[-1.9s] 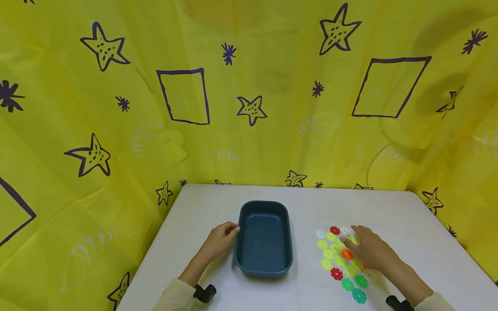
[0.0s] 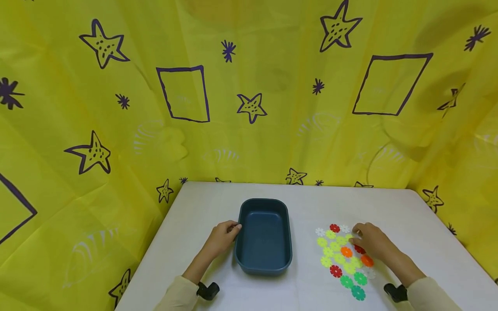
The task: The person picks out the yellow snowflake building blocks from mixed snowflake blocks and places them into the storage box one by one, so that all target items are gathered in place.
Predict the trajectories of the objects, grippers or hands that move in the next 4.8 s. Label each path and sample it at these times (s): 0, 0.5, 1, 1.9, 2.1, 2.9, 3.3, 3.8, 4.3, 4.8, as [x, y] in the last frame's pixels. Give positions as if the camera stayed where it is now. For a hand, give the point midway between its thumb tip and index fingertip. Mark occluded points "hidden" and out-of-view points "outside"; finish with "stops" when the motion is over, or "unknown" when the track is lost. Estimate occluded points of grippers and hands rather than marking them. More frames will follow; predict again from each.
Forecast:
yellow snowflake block: [349, 238] [349, 238] [350, 236] [351, 239] [351, 240] [336, 230] [321, 223] [298, 218] [277, 221] [267, 232]

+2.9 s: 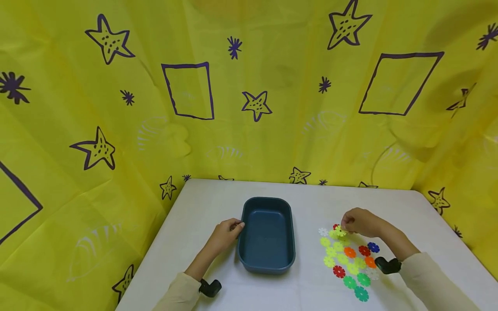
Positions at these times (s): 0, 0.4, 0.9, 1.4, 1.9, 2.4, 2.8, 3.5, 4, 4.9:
yellow snowflake block: [340, 231] [325, 223] [302, 217] [281, 220] [271, 231] [261, 241] [257, 245] [254, 252] stops
right hand: [348, 230] [332, 222] [308, 216] [287, 218] [276, 228] [265, 239] [262, 243] [258, 249] stops

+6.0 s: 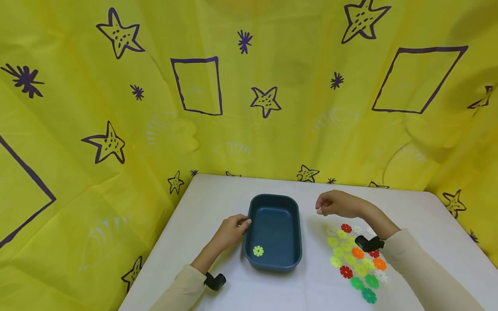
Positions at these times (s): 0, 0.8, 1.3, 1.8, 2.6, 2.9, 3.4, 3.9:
right hand: [321, 214] [352, 233] [357, 238] [354, 240] [357, 241] [358, 241] [359, 240] [359, 237]

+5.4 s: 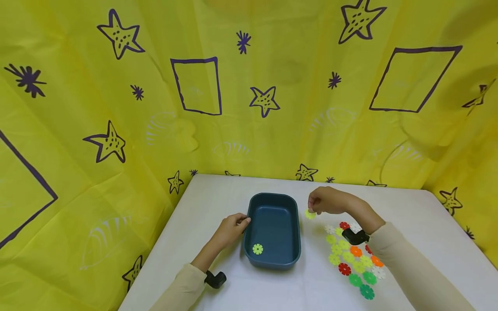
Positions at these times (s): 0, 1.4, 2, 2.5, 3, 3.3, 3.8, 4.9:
yellow snowflake block: [310, 214] [278, 220] [272, 226] [268, 232] [264, 232] [260, 235] stops
right hand: [315, 213] [283, 218] [275, 224] [271, 230] [267, 230] [264, 232] [261, 232] [265, 228]

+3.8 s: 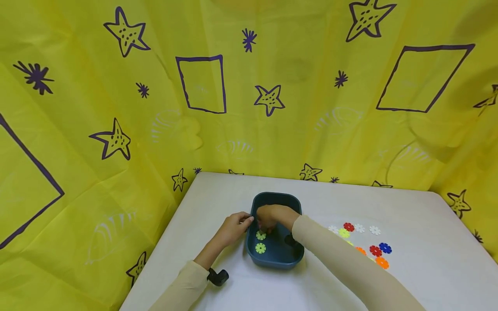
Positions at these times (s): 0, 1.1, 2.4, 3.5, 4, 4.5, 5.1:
right hand: [265, 232] [268, 227] [337, 220] [349, 234] [349, 235] [350, 234] [353, 234]

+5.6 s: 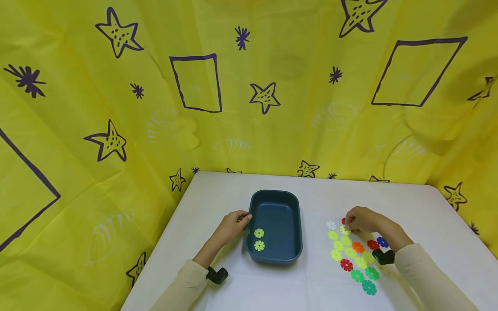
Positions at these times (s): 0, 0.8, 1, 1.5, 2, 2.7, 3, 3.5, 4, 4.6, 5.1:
yellow snowflake block: [345, 230] [334, 217] [329, 211] [310, 206] [294, 209] [280, 211] [276, 212] [270, 213] [265, 217] [260, 222] [259, 223]
right hand: [351, 229] [341, 217] [335, 211] [315, 205] [299, 207] [286, 209] [281, 210] [273, 212] [270, 215] [265, 220] [264, 221]

